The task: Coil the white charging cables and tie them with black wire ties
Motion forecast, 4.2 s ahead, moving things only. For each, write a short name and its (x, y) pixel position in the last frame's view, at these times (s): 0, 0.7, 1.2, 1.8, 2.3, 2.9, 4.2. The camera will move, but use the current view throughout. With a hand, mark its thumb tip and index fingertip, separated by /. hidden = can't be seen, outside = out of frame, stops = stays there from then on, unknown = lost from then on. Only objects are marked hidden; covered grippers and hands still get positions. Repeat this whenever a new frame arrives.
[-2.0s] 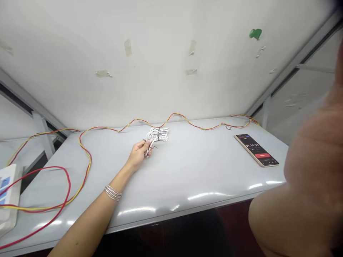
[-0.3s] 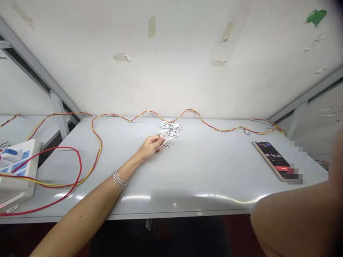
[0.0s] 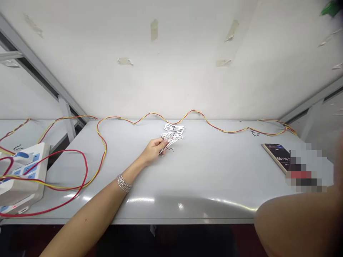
coiled white charging cable: (168, 141) (169, 141) (169, 139) (174, 148) (173, 157) (168, 149) (167, 147)
left hand: (171, 140)/(167, 150) (169, 139)/(167, 149) (167, 138)/(164, 147) (171, 145)/(168, 154) (176, 159)/(173, 154) (174, 152)/(170, 146) (174, 146)/(169, 147)

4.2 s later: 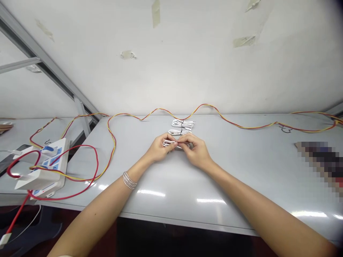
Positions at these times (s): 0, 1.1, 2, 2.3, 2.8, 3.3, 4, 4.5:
left hand: (180, 143)/(175, 143) (175, 137)/(169, 141) (176, 142)/(169, 143) (176, 142)/(169, 144) (177, 140)/(172, 142) (176, 139)/(172, 142) (178, 136)/(174, 140) (177, 136)/(174, 139)

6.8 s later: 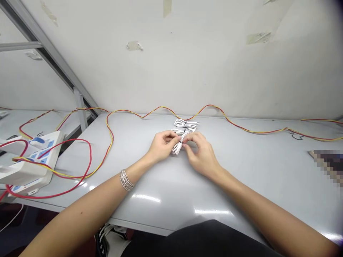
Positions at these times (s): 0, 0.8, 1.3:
coiled white charging cable: (179, 145) (185, 141) (187, 138)

